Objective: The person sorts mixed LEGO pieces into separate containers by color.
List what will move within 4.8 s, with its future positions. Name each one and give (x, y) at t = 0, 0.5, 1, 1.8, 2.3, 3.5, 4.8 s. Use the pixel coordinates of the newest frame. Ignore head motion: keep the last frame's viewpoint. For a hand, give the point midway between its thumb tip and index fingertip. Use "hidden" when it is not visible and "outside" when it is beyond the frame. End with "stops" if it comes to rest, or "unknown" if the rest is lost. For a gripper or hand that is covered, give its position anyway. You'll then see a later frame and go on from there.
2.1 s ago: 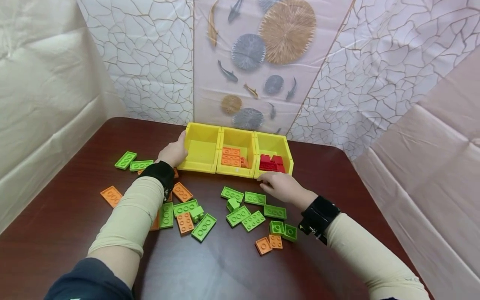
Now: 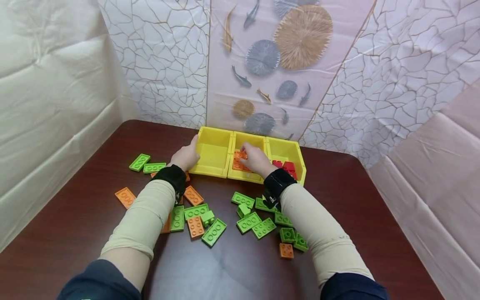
small orange square brick: (287, 250) (287, 250) (287, 250) (287, 250) (287, 250) (283, 243) (249, 156)
right hand: (245, 156) (243, 160) (246, 164) (252, 173) (272, 191) (281, 244) (251, 159)

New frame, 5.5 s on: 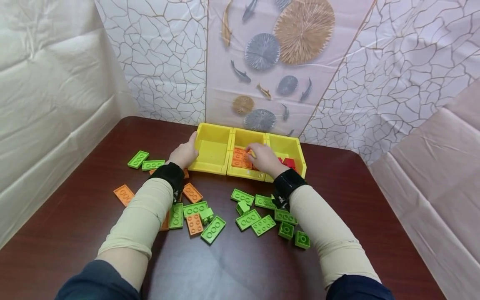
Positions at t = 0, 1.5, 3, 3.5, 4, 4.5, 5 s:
orange rectangular brick: (186, 174) (180, 173) (251, 147) (249, 152) (244, 152) stops
orange rectangular brick: (151, 172) (151, 172) (151, 172) (151, 172) (151, 172) (151, 172) (158, 180)
left hand: (201, 141) (186, 169) (253, 147) (250, 151) (236, 146) (177, 158) (166, 178)
right hand: (253, 153) (303, 153) stops

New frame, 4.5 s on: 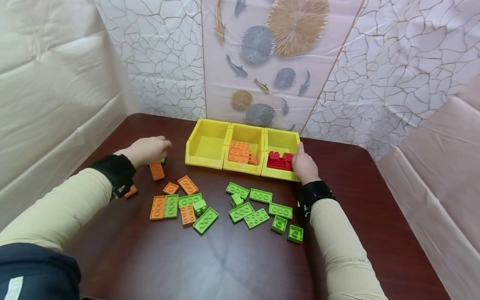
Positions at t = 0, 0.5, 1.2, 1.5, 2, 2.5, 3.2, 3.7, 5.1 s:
orange rectangular brick: (157, 170) (158, 174) (224, 149) (248, 144) (246, 144) (241, 143) (241, 143) (241, 143) hidden
orange rectangular brick: (187, 185) (187, 185) (187, 185) (187, 185) (187, 185) (187, 185) (187, 185) (190, 186) (243, 145)
left hand: (175, 152) (164, 172) (227, 150) (250, 145) (249, 144) (234, 141) (189, 178) (197, 184) (244, 150)

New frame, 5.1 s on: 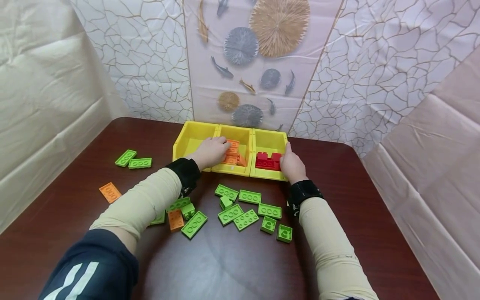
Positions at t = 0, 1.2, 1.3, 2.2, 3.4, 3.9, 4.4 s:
orange rectangular brick: (111, 193) (111, 193) (111, 193) (164, 169) (231, 157) (227, 157) (227, 157)
left hand: (231, 151) (120, 177) (117, 181) (167, 173) (231, 158) (217, 157) (178, 164)

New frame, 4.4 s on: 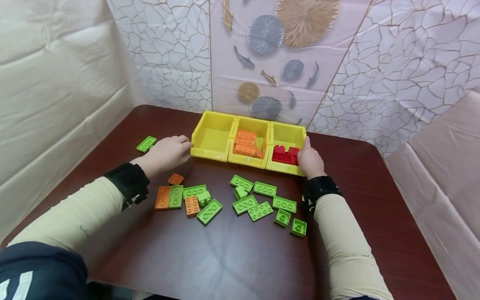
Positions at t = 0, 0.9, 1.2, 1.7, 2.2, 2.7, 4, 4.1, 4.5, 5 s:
small orange square brick: (175, 179) (180, 174) (208, 156) (260, 142) (261, 149) stops
orange rectangular brick: (163, 197) (163, 197) (163, 197) hidden hidden hidden (161, 196) (162, 197) (175, 172) (241, 143)
left hand: (197, 154) (192, 174) (220, 155) (267, 143) (266, 149) (255, 150) (175, 196) (174, 197) (189, 172) (251, 145)

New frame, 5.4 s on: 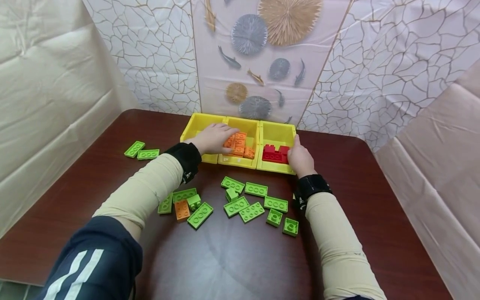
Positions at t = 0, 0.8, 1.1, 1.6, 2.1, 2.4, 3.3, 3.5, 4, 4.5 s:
orange studded rectangular brick: (182, 210) (182, 210) (182, 210) (182, 208) (187, 192) (218, 168) (241, 143) stops
left hand: (241, 141) (205, 170) (194, 193) (192, 204) (199, 188) (228, 166) (245, 139) (223, 136) (138, 146) (139, 149)

